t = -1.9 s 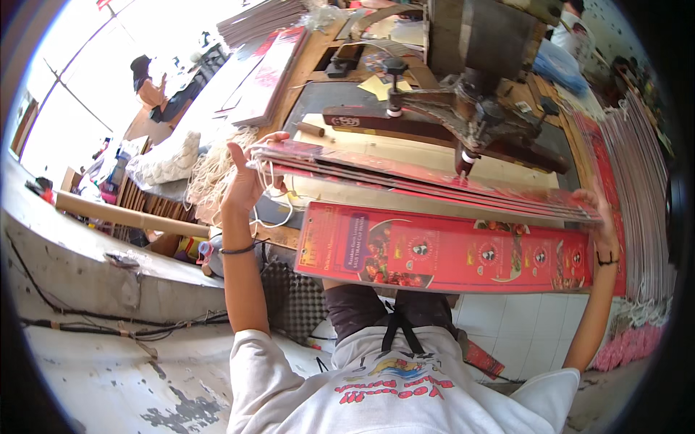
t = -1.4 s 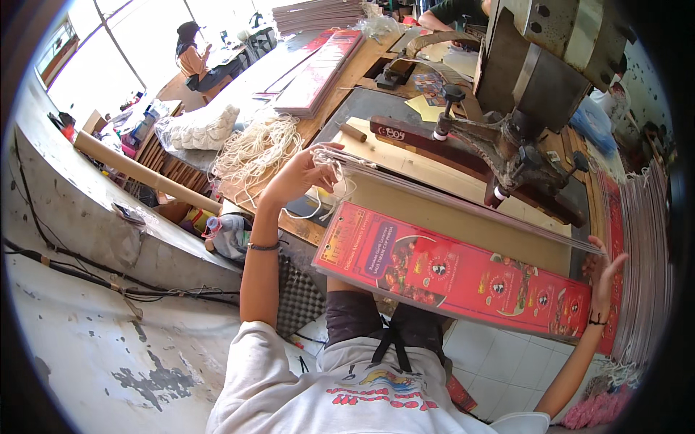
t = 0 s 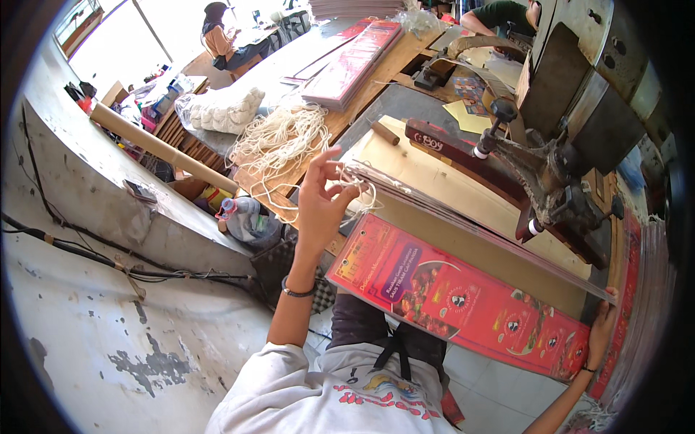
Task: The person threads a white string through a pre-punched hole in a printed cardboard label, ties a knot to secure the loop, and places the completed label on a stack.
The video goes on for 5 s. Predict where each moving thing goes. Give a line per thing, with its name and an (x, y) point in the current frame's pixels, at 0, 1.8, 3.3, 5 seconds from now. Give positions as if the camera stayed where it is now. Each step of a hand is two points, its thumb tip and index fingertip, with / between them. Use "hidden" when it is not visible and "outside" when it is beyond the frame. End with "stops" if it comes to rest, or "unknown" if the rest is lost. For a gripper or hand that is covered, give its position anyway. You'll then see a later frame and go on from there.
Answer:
bunch of red labels with strings: (483, 232) (494, 241) stops
short white string: hidden (323, 206) (292, 187) hidden
left hand: (360, 186)/(347, 157) (353, 386)/(379, 364) (292, 425)/(344, 428) (341, 289)/(330, 244)

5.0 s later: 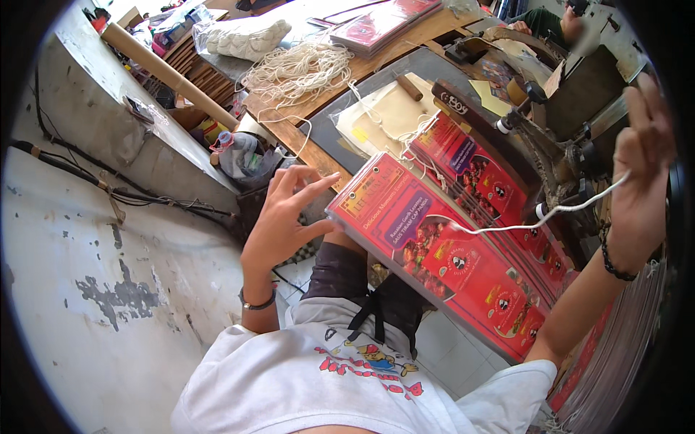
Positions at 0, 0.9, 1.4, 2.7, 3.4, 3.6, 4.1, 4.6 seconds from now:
short white string: hidden (400, 140) (387, 154) (372, 172) (366, 176) (371, 169) (368, 168) (429, 160)
left hand: (338, 230)/(337, 180) (340, 212)/(335, 191) (350, 234)/(338, 193) (334, 186)/(359, 179) (359, 194)/(366, 179) (364, 197)/(368, 175) (367, 196)/(370, 175) (366, 210)/(375, 180)

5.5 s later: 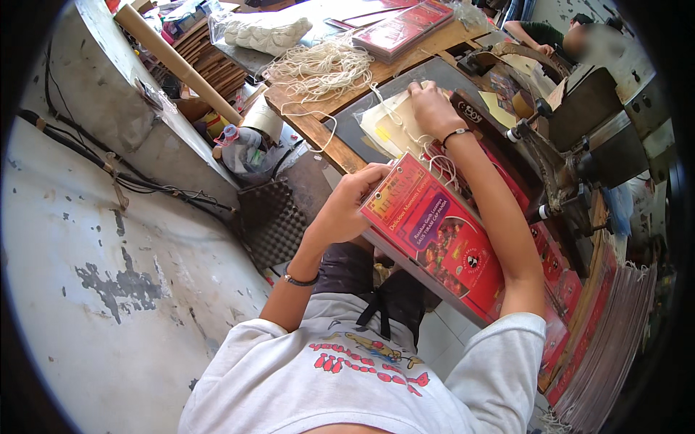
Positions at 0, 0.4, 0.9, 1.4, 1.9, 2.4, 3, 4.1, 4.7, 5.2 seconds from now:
red printed cardboard label: (469, 258) (476, 253) (467, 257) (468, 264) (467, 265) (467, 265) (466, 272) (466, 270) (466, 270) (467, 276)
wooden-handled awl: (421, 87) (422, 103) (440, 174) (446, 182) (444, 184) (444, 183) (434, 186) (437, 182) (429, 177) (419, 198)
left hand: (396, 203)/(400, 176) (399, 192)/(403, 165) (400, 192)/(403, 168) (398, 189)/(401, 170) (398, 188)/(401, 170) (399, 190)/(400, 170) (396, 192)/(400, 172) (396, 192)/(400, 172) (400, 188)/(399, 174) (393, 191)/(398, 170)
right hand: (412, 100)/(412, 91) (391, 110)/(400, 94) (425, 177)/(416, 179) (418, 186)/(414, 182) (414, 188)/(414, 176) (412, 188)/(413, 178) (395, 200)/(403, 174) (397, 190)/(404, 178) (392, 189)/(396, 185) (381, 206)/(391, 187)

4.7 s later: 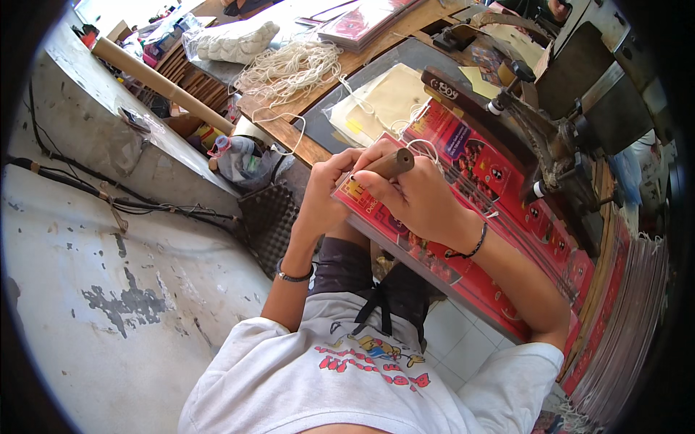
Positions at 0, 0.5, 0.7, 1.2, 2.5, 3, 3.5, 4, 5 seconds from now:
red printed cardboard label: (456, 263) (458, 269) (457, 266) (458, 262) (464, 240) (461, 238) (459, 239) (463, 240) (463, 245)
short white string: (357, 101) (357, 101) (357, 101) (357, 101) (357, 101) (365, 101) (374, 91) (338, 113) (394, 188)
wooden-handled awl: (388, 166) (370, 191) (378, 175) (400, 163) (446, 133) (450, 137) (455, 140) (461, 144) (461, 144)
left hand: (374, 180)/(374, 166) (369, 184)/(372, 161) (369, 184)/(371, 162) (373, 181)/(375, 160) (378, 184)/(378, 157) (378, 180)/(381, 160) (385, 181)/(387, 157) (378, 182)/(378, 161) (365, 176)/(362, 142)
right hand: (361, 183)/(367, 178) (346, 203)/(358, 181) (348, 192)/(364, 180) (368, 172)/(369, 166) (459, 133)/(448, 112) (356, 83)/(366, 71) (362, 78)/(371, 75) (374, 73)/(361, 70) (394, 179)/(384, 172)

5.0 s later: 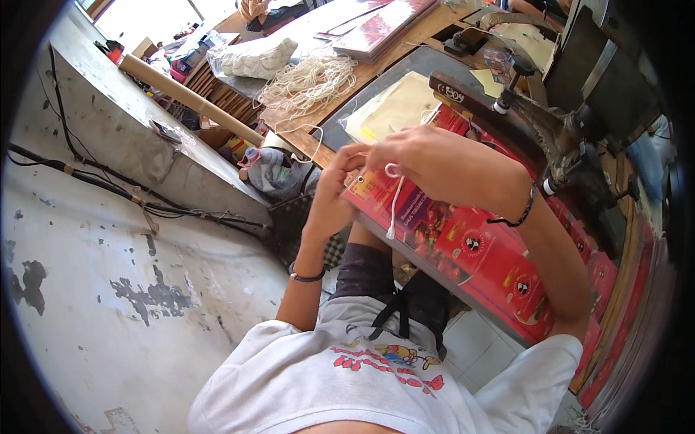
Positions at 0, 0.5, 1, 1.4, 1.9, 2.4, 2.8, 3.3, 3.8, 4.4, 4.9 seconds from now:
short white string: (397, 190) (367, 172) (363, 168) (355, 171) (350, 170) (358, 145) (353, 171) stops
left hand: (375, 182)/(371, 150) (340, 179)/(349, 160) (356, 182)/(356, 175) (352, 176)/(352, 168) (350, 175)/(349, 169) (363, 206)/(348, 185) (351, 193)/(352, 175) (346, 187)/(356, 171) (356, 177)/(362, 159) (354, 171)/(366, 173) (358, 174)/(361, 174)
right hand: (397, 182)/(389, 176) (391, 166)/(391, 162) (379, 162)/(373, 151) (371, 171)/(366, 161) (362, 169)/(365, 162) (369, 144)/(373, 138) (374, 161)/(371, 152) (381, 168)/(382, 159) (382, 175)/(379, 163) (386, 173)/(367, 160) (384, 175)/(373, 161)

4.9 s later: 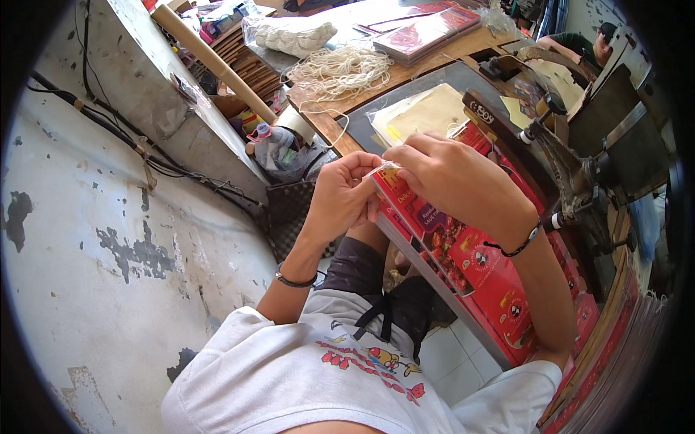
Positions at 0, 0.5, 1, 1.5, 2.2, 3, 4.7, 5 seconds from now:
short white string: (382, 166) (381, 162) (388, 165) (372, 178) (433, 147) (413, 175) (407, 183) (408, 184)
left hand: (382, 167)/(385, 169) (383, 172)/(392, 172) (357, 162)/(361, 162) (282, 140)/(291, 140) (398, 176)/(397, 155) (395, 168)/(414, 133) (384, 151)/(410, 146) (391, 149)/(410, 145)
right hand: (411, 174)/(402, 158) (414, 175)/(406, 164) (424, 171)/(417, 162) (448, 171)/(448, 164) (511, 97)/(520, 103) (444, 134)/(439, 129) (427, 149)/(430, 143) (429, 150)/(427, 143)

